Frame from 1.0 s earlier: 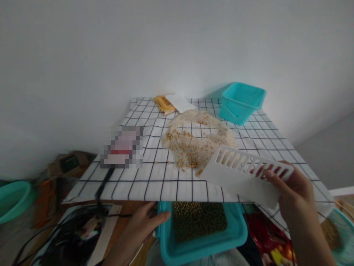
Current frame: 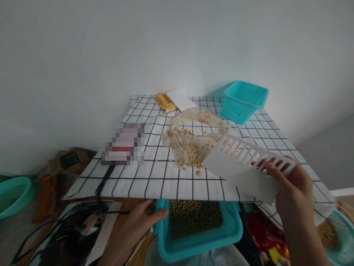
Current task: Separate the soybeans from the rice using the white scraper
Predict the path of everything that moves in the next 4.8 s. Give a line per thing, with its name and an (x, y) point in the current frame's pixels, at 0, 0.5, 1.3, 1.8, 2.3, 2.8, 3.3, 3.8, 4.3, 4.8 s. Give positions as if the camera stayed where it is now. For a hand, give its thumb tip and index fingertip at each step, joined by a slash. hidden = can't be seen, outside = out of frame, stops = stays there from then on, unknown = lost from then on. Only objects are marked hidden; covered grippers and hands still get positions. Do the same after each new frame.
white slotted plastic scraper: (247, 168) (246, 167) (221, 172) (188, 171) (212, 158) (187, 154) (186, 175) (200, 172) (269, 158) (243, 150)
teal plastic container of soybeans: (197, 224) (196, 222) (190, 221) (185, 220) (185, 217) (182, 217) (181, 216) (191, 221) (208, 229) (210, 228)
left hand: (167, 208)/(167, 204) (165, 207)/(163, 207) (158, 207)/(156, 209) (154, 207)/(154, 206) (154, 207)/(152, 207) (150, 206)/(149, 206) (149, 206)/(149, 205) (158, 208)/(158, 209) (175, 214)/(175, 212) (178, 213)/(178, 205)
right hand: (264, 164)/(268, 165) (262, 162)/(266, 164) (235, 169)/(236, 168) (201, 169)/(202, 172) (224, 156)/(226, 157) (198, 155)/(198, 156) (201, 167)/(204, 173) (215, 167)/(217, 172) (289, 161)/(290, 161) (261, 148)/(263, 150)

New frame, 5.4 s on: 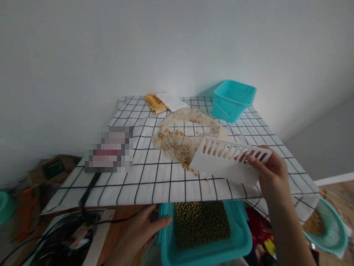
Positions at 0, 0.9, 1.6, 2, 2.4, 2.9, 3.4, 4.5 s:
white slotted plastic scraper: (229, 160) (227, 168) (228, 164) (227, 162) (223, 164) (225, 159) (227, 142) (223, 152)
teal plastic container of soybeans: (204, 230) (202, 231) (202, 230) (201, 229) (199, 228) (196, 227) stops
left hand: (171, 217)/(172, 210) (171, 217)/(171, 207) (169, 217)/(171, 208) (168, 216)/(170, 207) (166, 216)/(168, 208) (162, 213)/(163, 208) (161, 214)/(165, 212) (161, 213)/(164, 215)
right hand: (246, 156)/(249, 156) (245, 163)/(248, 163) (244, 159)/(248, 158) (243, 157)/(248, 157) (239, 159)/(243, 159) (240, 152)/(243, 152) (243, 139)/(245, 142) (238, 148)/(242, 149)

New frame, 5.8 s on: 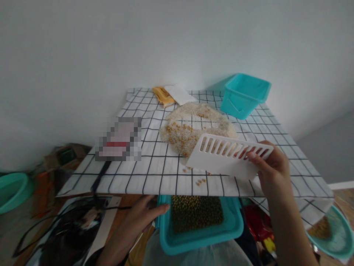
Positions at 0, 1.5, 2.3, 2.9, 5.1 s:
white slotted plastic scraper: (228, 156) (227, 155) (220, 173) (233, 141) (277, 189)
right hand: (247, 152)/(251, 153) (244, 151)/(248, 152) (241, 167)/(242, 168) (250, 144)/(251, 145) (300, 191)/(299, 194)

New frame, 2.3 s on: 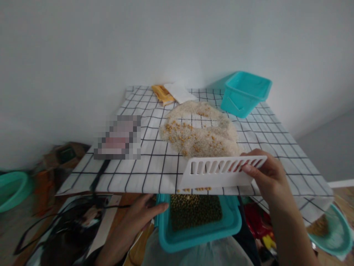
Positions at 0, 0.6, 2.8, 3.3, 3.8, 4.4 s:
white slotted plastic scraper: (220, 172) (233, 140) (277, 188) (254, 172) (252, 175) (242, 178)
teal plastic container of soybeans: (198, 217) (201, 218) hidden (211, 224) (208, 222) (205, 221)
right hand: (241, 165)/(242, 167) (251, 143)/(251, 143) (300, 190)/(299, 193) (274, 169)/(277, 171) (273, 173)/(274, 174) (263, 175)/(262, 178)

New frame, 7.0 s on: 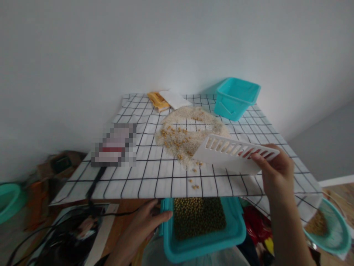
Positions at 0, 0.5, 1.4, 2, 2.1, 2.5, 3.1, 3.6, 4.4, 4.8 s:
white slotted plastic scraper: (234, 154) (233, 161) (232, 170) (234, 169) (232, 169) (229, 184) (228, 121) (170, 105) (167, 125) (176, 126)
left hand: (172, 212)/(173, 205) (172, 212)/(172, 205) (168, 215)/(168, 210) (171, 213)/(173, 207) (171, 213)/(173, 207) (170, 212)/(168, 205) (170, 213)/(170, 204) (164, 215)/(164, 207) (164, 215)/(166, 207) (162, 212)/(163, 206)
right hand: (250, 155)/(253, 155) (250, 160)/(253, 160) (250, 170)/(253, 168) (252, 167)/(254, 164) (250, 168)/(252, 165) (247, 178)/(244, 181) (247, 121)/(249, 125) (180, 95)/(183, 96) (170, 110)/(172, 112) (180, 110)/(182, 111)

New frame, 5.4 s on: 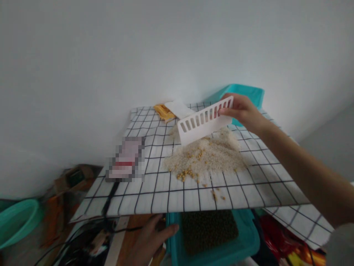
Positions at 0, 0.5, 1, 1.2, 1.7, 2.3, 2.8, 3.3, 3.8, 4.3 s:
white slotted plastic scraper: (206, 121) (257, 167) (255, 189) (249, 167) (217, 135) (216, 149) (209, 156) (205, 161) (205, 164) (201, 170)
teal plastic container of soybeans: (211, 235) (220, 236) (222, 237) (221, 236) (213, 235) (208, 234) (209, 234) (208, 235) (207, 235) (199, 236)
left hand: (177, 222)/(175, 219) (185, 224)/(184, 220) (187, 226)/(187, 215) (186, 227)/(186, 217) (179, 222)/(180, 216) (173, 221)/(173, 218) (175, 220)/(175, 220) (175, 220)/(174, 218) (172, 220)/(172, 213) (168, 218)/(167, 216)
right hand: (215, 112)/(220, 110) (276, 162)/(276, 162) (273, 182)/(270, 183) (271, 165)/(270, 163) (231, 131)/(234, 132) (230, 146)/(231, 147) (224, 151)/(225, 153) (220, 155)/(222, 157) (220, 156)/(222, 158) (216, 160)/(218, 163)

